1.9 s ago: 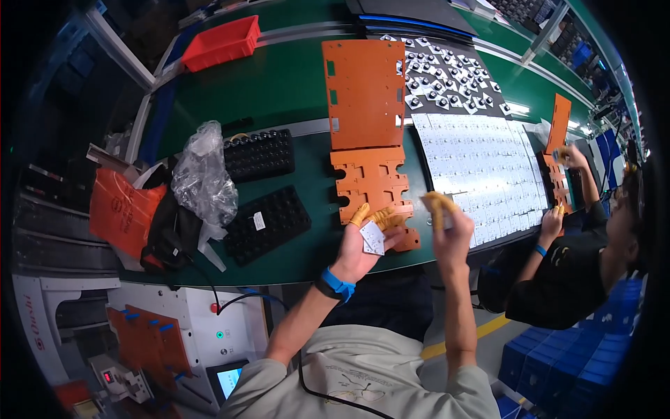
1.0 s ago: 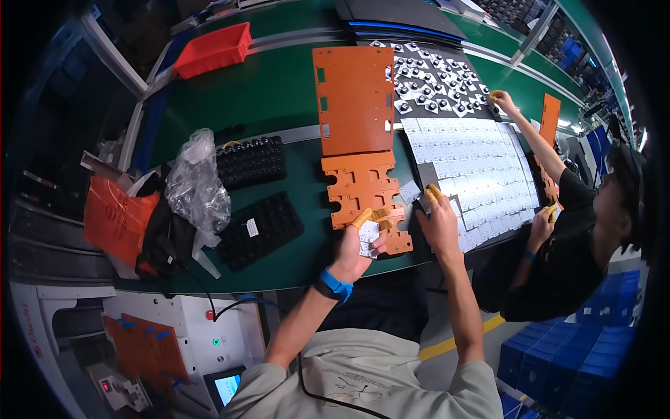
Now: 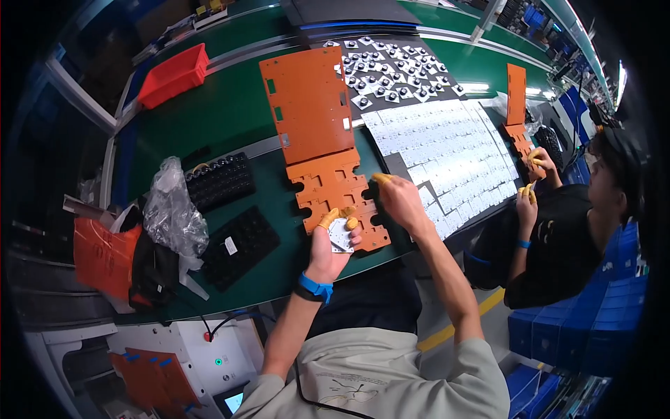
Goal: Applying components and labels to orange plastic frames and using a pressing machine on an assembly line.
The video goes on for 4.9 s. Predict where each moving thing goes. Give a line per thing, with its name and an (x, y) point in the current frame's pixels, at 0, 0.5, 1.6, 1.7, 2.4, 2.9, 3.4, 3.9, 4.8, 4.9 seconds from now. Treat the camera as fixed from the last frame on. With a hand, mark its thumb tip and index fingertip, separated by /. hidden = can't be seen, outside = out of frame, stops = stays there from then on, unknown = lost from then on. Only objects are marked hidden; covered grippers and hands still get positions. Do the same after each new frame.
stack of white circuit boards: (340, 236) (347, 240) (358, 241) (342, 249) (245, 266) (245, 267) (230, 277) (246, 294) (283, 289) (284, 290)
white square circuit board: hidden hidden hidden hidden (243, 257) (245, 257) (237, 265) (259, 276) (276, 272) (277, 272)
left hand: (333, 209)/(353, 208) (342, 212)/(357, 212) (344, 220)/(361, 212) (324, 220)/(343, 209) (236, 264)/(243, 247) (239, 268)/(245, 241) (249, 281)/(232, 245) (285, 295)/(251, 249) (263, 273)/(285, 258) (264, 272)/(286, 258)
right hand: (384, 191)/(374, 177) (397, 252)/(393, 231) (387, 228)/(383, 219) (347, 232)/(341, 224) (235, 163)/(240, 153) (236, 160)/(243, 153) (237, 239)/(229, 222) (278, 280)/(262, 257) (291, 280)/(280, 258) (291, 279)/(281, 257)

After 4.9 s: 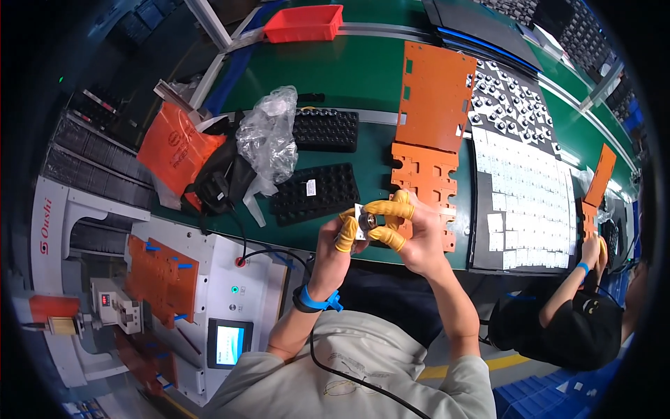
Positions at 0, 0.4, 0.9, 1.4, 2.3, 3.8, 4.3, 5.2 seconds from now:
stack of white circuit boards: (355, 242) (347, 222) (381, 207) (382, 216) (362, 212) (304, 220) (310, 237) (331, 248)
white square circuit board: (359, 222) (364, 208) (406, 201) (451, 177) stops
white square circuit board: hidden hidden hidden hidden hidden (319, 207) (333, 212) (353, 226)
black round knob component: (367, 222) (373, 213) (412, 199) hidden hidden hidden hidden hidden
black round knob component: hidden hidden hidden hidden hidden hidden (343, 207) (361, 224)
left hand: (349, 216)/(369, 216) (363, 210)/(368, 199) (410, 209)/(399, 189) (406, 215)/(399, 198) (349, 185)/(381, 199) (316, 217)/(321, 191) (348, 224)/(323, 195) (361, 236)/(344, 211)
right hand: (369, 235)/(371, 210) (378, 228)/(381, 208) (413, 210)/(422, 192) (459, 181)/(458, 184) (361, 228)/(361, 193) (328, 134)/(334, 127) (344, 214)/(344, 205) (362, 238)/(369, 227)

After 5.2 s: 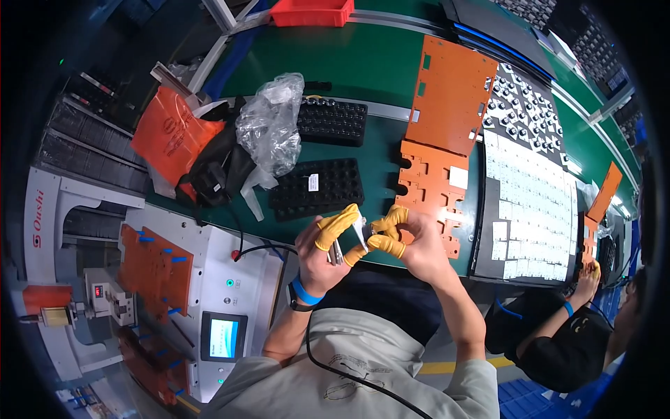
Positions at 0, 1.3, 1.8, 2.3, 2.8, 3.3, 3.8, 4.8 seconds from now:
stack of white circuit boards: (335, 252) (391, 235) (378, 229) (361, 221) (312, 220) (293, 225) (292, 247) (311, 258)
white square circuit board: (359, 231) (456, 205) stops
white square circuit board: hidden hidden hidden hidden (306, 209) (290, 212) (300, 223) (330, 231)
black round knob component: hidden hidden hidden hidden hidden hidden (331, 219) (347, 229)
left hand: (367, 241)/(351, 215) (415, 231)/(410, 208) (365, 194)/(398, 203) (350, 198)/(382, 199) (305, 210)/(326, 195) (296, 220)/(309, 192) (338, 236)/(309, 198) (355, 241)/(323, 210)
right hand: (368, 244)/(376, 233) (460, 202)/(460, 213) (397, 233)/(399, 202) (365, 234)/(365, 197) (335, 107)/(342, 98) (324, 111)/(328, 104) (340, 228)/(339, 214) (350, 245)/(351, 220)

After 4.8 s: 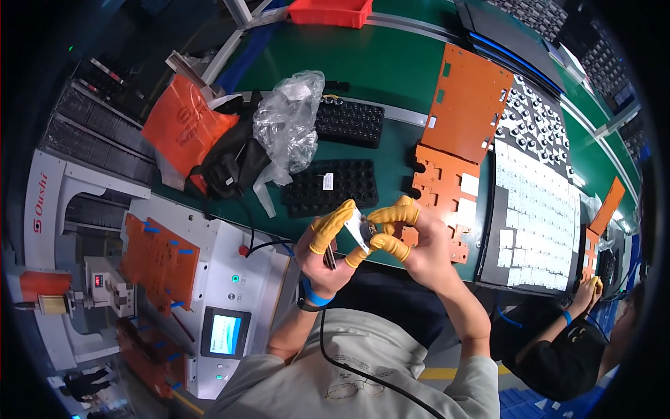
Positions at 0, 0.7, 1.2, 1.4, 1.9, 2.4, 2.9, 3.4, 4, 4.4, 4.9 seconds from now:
stack of white circuit boards: (329, 257) (394, 242) (382, 231) (387, 228) (387, 235) (327, 219) (316, 224) (304, 231) (321, 248) (329, 247) (337, 238)
white square circuit board: (357, 229) (480, 208) (462, 236) stops
white square circuit board: hidden hidden hidden hidden hidden (335, 209) (329, 214) (336, 215) (353, 227) (361, 228) (364, 220)
black round knob component: hidden hidden hidden hidden hidden hidden hidden (348, 214) (361, 222) (368, 223) (374, 219)
left hand: (373, 241)/(345, 208) (416, 235)/(413, 209) (407, 225)/(405, 204) (408, 221)/(414, 208) (377, 203)/(406, 210) (326, 207)/(344, 194) (315, 219)/(329, 196) (351, 233)/(328, 187) (362, 230)/(344, 200) (372, 233)/(353, 205) (380, 230)/(355, 200)
right hand: (370, 245)/(372, 220) (475, 215)/(479, 211) (465, 237)/(465, 249) (466, 231)/(472, 238) (384, 249)/(395, 221) (344, 125)/(350, 115) (345, 100)/(354, 94) (356, 223)/(357, 207) (367, 221)/(369, 220) (373, 226)/(377, 221) (376, 230)/(383, 215)

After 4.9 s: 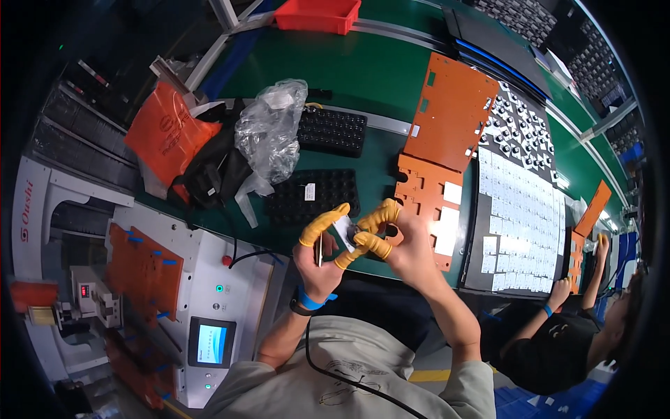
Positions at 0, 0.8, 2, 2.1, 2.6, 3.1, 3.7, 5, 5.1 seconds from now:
stack of white circuit boards: (318, 251) (371, 270) hidden hidden hidden hidden (332, 234) (306, 221) (312, 225)
white square circuit board: (344, 233) (391, 249) (400, 178) stops
black round knob component: (354, 231) (385, 239) hidden hidden hidden hidden hidden hidden hidden
left hand: (360, 243)/(335, 213) (366, 233)/(396, 240) (393, 176)/(384, 178) (392, 175)/(386, 176) (394, 179)/(391, 178) (381, 172)/(391, 179) (325, 219)/(350, 228) (292, 199)/(307, 186) (298, 198)/(317, 182)
right hand: (356, 242)/(363, 228) (391, 248)/(401, 231) (426, 247)/(433, 227) (423, 247)/(431, 227) (391, 246)/(396, 223) (389, 225)/(400, 198) (338, 222)/(336, 217) (323, 209)/(330, 195) (323, 218)/(329, 201)

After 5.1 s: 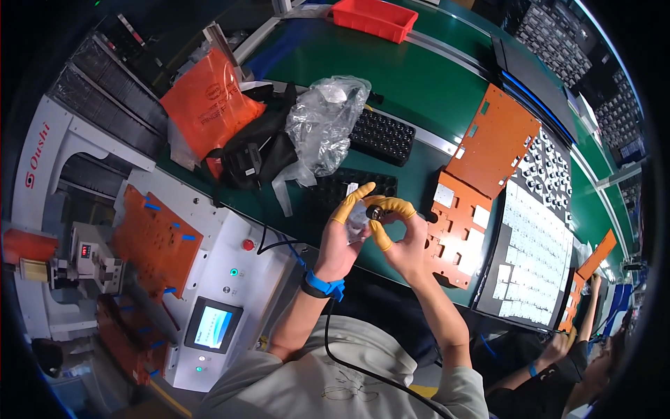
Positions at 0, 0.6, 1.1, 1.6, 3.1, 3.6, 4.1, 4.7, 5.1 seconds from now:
stack of white circuit boards: (356, 225) (361, 238) (366, 250) (372, 257) (378, 255) (398, 271) (389, 249) hidden hidden
white square circuit board: (358, 217) (387, 215) (400, 231) (404, 237) (407, 234) (426, 249) (423, 248) (427, 215) (434, 220)
black round knob component: (375, 213) (399, 220) (407, 232) (410, 235) (417, 233) (419, 240) hidden hidden hidden
left hand: (348, 197)/(367, 184) (379, 214)/(393, 197) (405, 243)/(397, 208) (407, 245)/(403, 218) (412, 242)/(405, 218) (400, 233)/(419, 244) (421, 255)/(418, 238) (420, 211)/(412, 212) (424, 214)/(417, 218)
right hand: (370, 221)/(380, 205) (401, 229)/(405, 211) (412, 241)/(414, 233) (412, 242)/(416, 234) (417, 239)/(419, 231) (418, 251)/(430, 230) (424, 258)/(430, 240) (454, 262)/(462, 244) (453, 259)/(460, 242)

